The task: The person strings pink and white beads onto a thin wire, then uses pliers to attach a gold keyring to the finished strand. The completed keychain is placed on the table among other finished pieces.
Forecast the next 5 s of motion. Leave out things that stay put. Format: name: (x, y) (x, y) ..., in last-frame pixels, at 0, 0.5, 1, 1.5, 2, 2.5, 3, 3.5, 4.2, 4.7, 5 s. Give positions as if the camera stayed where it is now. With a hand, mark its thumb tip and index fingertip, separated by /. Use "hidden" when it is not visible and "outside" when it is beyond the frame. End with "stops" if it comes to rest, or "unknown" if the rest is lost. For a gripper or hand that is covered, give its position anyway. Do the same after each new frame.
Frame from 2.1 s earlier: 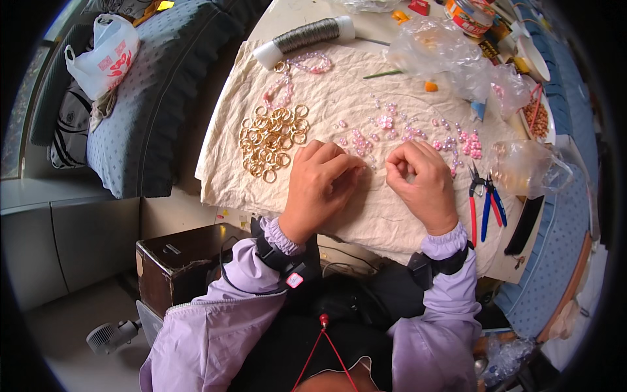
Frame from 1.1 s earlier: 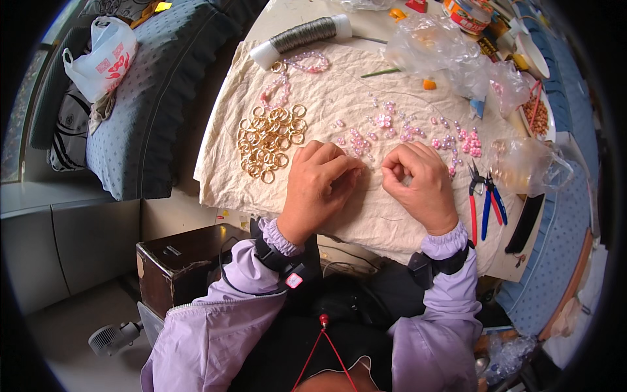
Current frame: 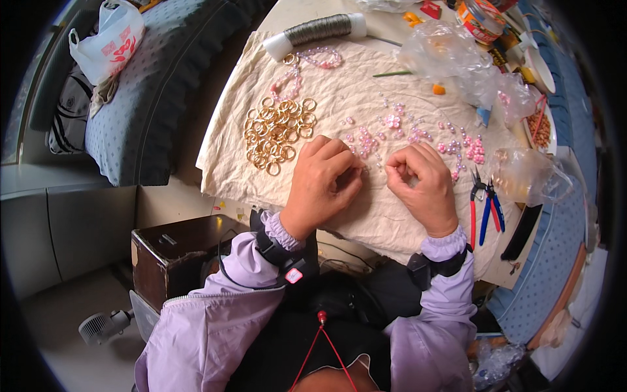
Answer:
left hand: (355, 177)/(355, 169) (355, 176)/(357, 168) (360, 175)/(357, 167) (361, 170)/(360, 161) (368, 168)/(371, 159) (366, 168)/(367, 160) (363, 173)/(365, 165) unknown

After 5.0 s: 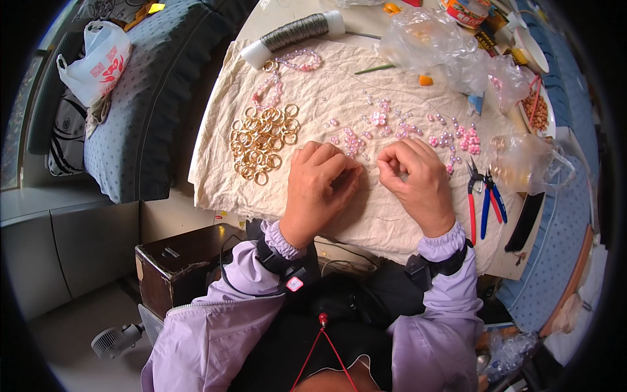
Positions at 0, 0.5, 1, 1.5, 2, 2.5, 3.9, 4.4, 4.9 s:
pink and white bead strand on thin wire: (448, 145) (448, 144) (447, 144) (448, 144) (448, 144) (448, 145) (449, 145) (446, 145) (435, 176)
left hand: (355, 175)/(352, 168) (355, 177)/(355, 169) (355, 178)/(358, 169) (354, 177)/(358, 168) (355, 177)/(359, 168) (355, 177)/(359, 168) (355, 175)/(355, 167) (348, 164)/(348, 159) (383, 142)/(387, 135)
right hand: (384, 163)/(389, 161) (384, 164)/(389, 162) (382, 163)/(388, 161) (383, 163)/(388, 161) (384, 163)/(388, 161) (386, 163)/(389, 162) (379, 166)/(385, 162) (367, 167)/(375, 161) (408, 161)/(417, 157)

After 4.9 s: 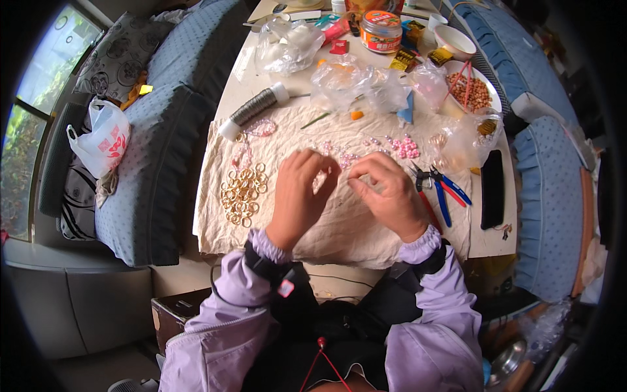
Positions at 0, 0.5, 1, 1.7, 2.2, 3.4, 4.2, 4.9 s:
pink and white bead strand on thin wire: (377, 186) (378, 196) (385, 182) (368, 142) (393, 121) (356, 178) (341, 209) (359, 188)
spool of silver wire: (254, 108) (254, 108) (254, 108) (273, 103) (264, 91) (272, 99) stops
left hand: (331, 174)/(330, 167) (338, 131)/(339, 131) (343, 119)/(342, 116) (282, 121)/(274, 99) (264, 109)/(255, 94) (309, 174)/(307, 145) (332, 205)/(346, 197) (355, 179)/(362, 174)
right hand: (352, 181)/(357, 176) (379, 161)/(381, 162) (386, 146)/(387, 141) (371, 108)/(366, 110) (405, 78)/(396, 81) (371, 153)/(365, 153) (346, 174)/(343, 174) (361, 151)/(356, 151)

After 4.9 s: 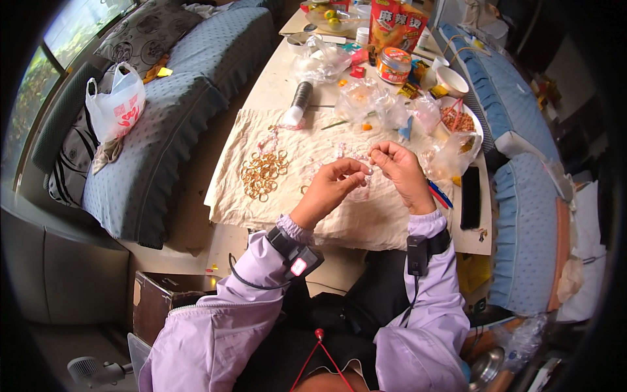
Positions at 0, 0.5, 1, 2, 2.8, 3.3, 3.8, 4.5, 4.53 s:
pink and white bead strand on thin wire: (365, 180) (372, 185) (352, 164) (353, 203) (354, 205) (352, 206) (352, 206) (342, 200) (342, 200)
left hand: (363, 173)/(368, 171) (372, 168)/(374, 169) (346, 155)/(350, 158) (346, 166)/(354, 165) (343, 168)/(354, 169) (342, 171)/(353, 170) (346, 175)/(356, 173) (346, 175)/(350, 176) (345, 175)/(349, 176)
right hand: (371, 150)/(366, 151) (372, 154)/(367, 155) (376, 166)/(373, 158) (357, 184)/(366, 171) (356, 186)/(368, 176) (355, 188)/(366, 177) (355, 186)/(368, 177) (350, 188)/(360, 178) (350, 191)/(359, 180)

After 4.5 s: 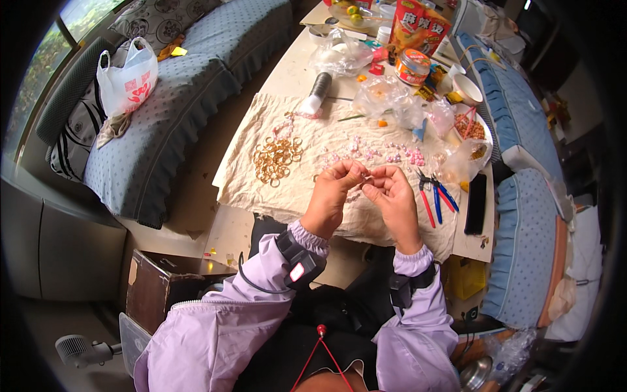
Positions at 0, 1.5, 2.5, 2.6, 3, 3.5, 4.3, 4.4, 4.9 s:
pink and white bead strand on thin wire: (354, 193) (355, 195) (356, 186) (355, 187) (357, 190) (356, 195) (371, 186) (371, 187) (359, 189)
right hand: (363, 184)/(372, 175) (366, 181)/(375, 174) (361, 187)/(366, 186) (357, 187)/(364, 189) (361, 183)/(368, 186) (378, 165)/(375, 160) (360, 178)/(369, 177) stops

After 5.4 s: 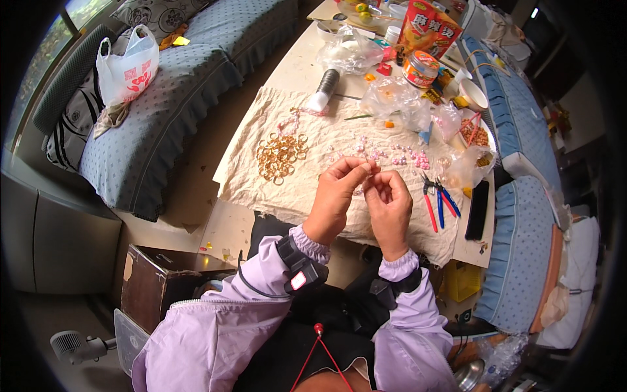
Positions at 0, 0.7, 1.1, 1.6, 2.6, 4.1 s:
pink and white bead strand on thin wire: (360, 190) (359, 199) (358, 206) (349, 206) (329, 219) (323, 226)
blue-handled pliers: (445, 200) (445, 200) (445, 200) (445, 200) (439, 197) (367, 216)
left hand: (364, 165)/(368, 165) (367, 170)/(370, 180) (365, 177)/(375, 184) (362, 176)/(363, 181) (350, 191)/(349, 197) (338, 204)/(340, 206)
right hand: (363, 183)/(371, 185) (376, 165)/(373, 167) (378, 159)/(374, 163) (375, 161)/(368, 165) (425, 199)/(441, 190) (371, 226)/(366, 208)

